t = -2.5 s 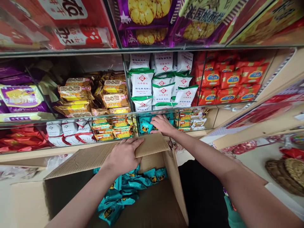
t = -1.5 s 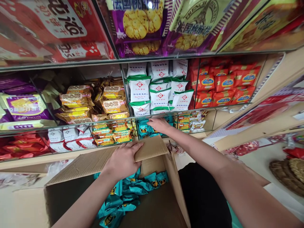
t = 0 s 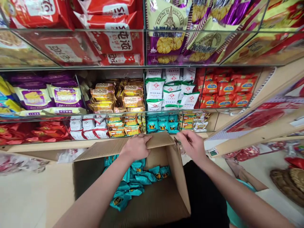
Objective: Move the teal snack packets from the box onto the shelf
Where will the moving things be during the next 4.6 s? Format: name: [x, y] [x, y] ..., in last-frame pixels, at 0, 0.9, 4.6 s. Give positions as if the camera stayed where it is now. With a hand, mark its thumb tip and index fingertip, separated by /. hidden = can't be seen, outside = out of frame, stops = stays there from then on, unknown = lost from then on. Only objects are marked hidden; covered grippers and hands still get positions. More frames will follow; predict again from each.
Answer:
open cardboard box: [129, 181] [118, 203] [133, 185]
teal snack packet: hidden [146, 184] [170, 127]
left hand: [150, 148]/[152, 135] [138, 182]/[140, 181] [136, 153]/[140, 138]
right hand: [175, 138]/[173, 140] [150, 182]/[153, 183] [162, 117]/[162, 118]

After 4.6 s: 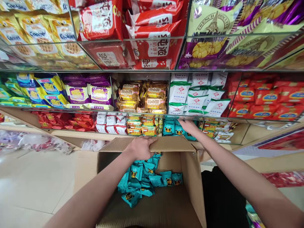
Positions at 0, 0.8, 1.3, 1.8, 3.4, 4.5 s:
open cardboard box: [147, 184] [138, 183] [138, 183] [138, 183] [147, 175] [146, 178]
teal snack packet: hidden [161, 182] [166, 191] [170, 193] hidden hidden
left hand: [153, 153]/[158, 138] [151, 168]/[149, 151] [156, 178]/[157, 186] [160, 175]/[169, 167] [157, 142]/[156, 140] [157, 142]/[155, 139]
right hand: [181, 121]/[181, 121] [162, 183]/[164, 181] [178, 177]/[180, 190] [175, 226]/[173, 218] unknown

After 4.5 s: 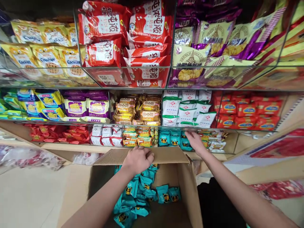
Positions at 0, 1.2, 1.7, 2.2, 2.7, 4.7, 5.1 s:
open cardboard box: [142, 193] [137, 214] [137, 214] [137, 214] [137, 214] [146, 188] [146, 189]
teal snack packet: [163, 194] [167, 196] [171, 203] [170, 211] [176, 212] hidden hidden
left hand: [153, 154]/[151, 151] [150, 171]/[148, 158] [167, 194]/[162, 182] [156, 186]/[154, 198] [162, 186]/[160, 199] [149, 150]/[147, 151] [149, 150]/[147, 152]

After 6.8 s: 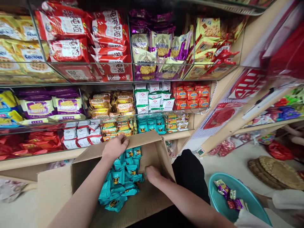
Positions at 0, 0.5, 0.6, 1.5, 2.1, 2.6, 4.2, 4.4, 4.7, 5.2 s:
open cardboard box: [116, 184] [119, 180] [119, 180] [119, 180] [119, 180] [119, 180] [126, 169] [126, 168] [127, 168] [127, 171]
left hand: [127, 139]/[126, 139] [139, 164]/[139, 166] [139, 163]/[139, 165] [134, 165]/[136, 173] [152, 168]/[151, 161] [146, 160]/[144, 165] [132, 148]/[132, 137] stops
right hand: [146, 172]/[145, 174] [151, 156]/[150, 162] [150, 157]/[149, 162] [155, 155]/[153, 163] [153, 156]/[151, 162] [149, 175]/[151, 168] unknown

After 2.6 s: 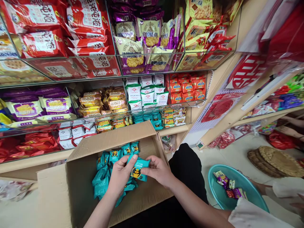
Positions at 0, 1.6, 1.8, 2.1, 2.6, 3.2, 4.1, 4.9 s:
open cardboard box: [112, 177] [120, 167] [121, 166] [121, 166] [121, 169] [114, 171] [114, 167] [114, 167]
teal snack packet: hidden hidden hidden hidden hidden [130, 166] [134, 164] [143, 164]
left hand: [138, 158]/[137, 163] [126, 146]/[127, 135] [126, 146]/[127, 135] [125, 146]/[127, 135] [126, 146]/[127, 135] [127, 146]/[127, 135] [128, 159]/[129, 165] [134, 153]/[138, 162]

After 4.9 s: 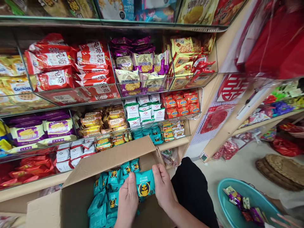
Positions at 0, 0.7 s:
teal snack packet: [145, 185] [174, 148]
left hand: [135, 173]/[140, 183] [143, 160]/[142, 151]
right hand: [154, 165]/[154, 175] [176, 151]/[176, 151]

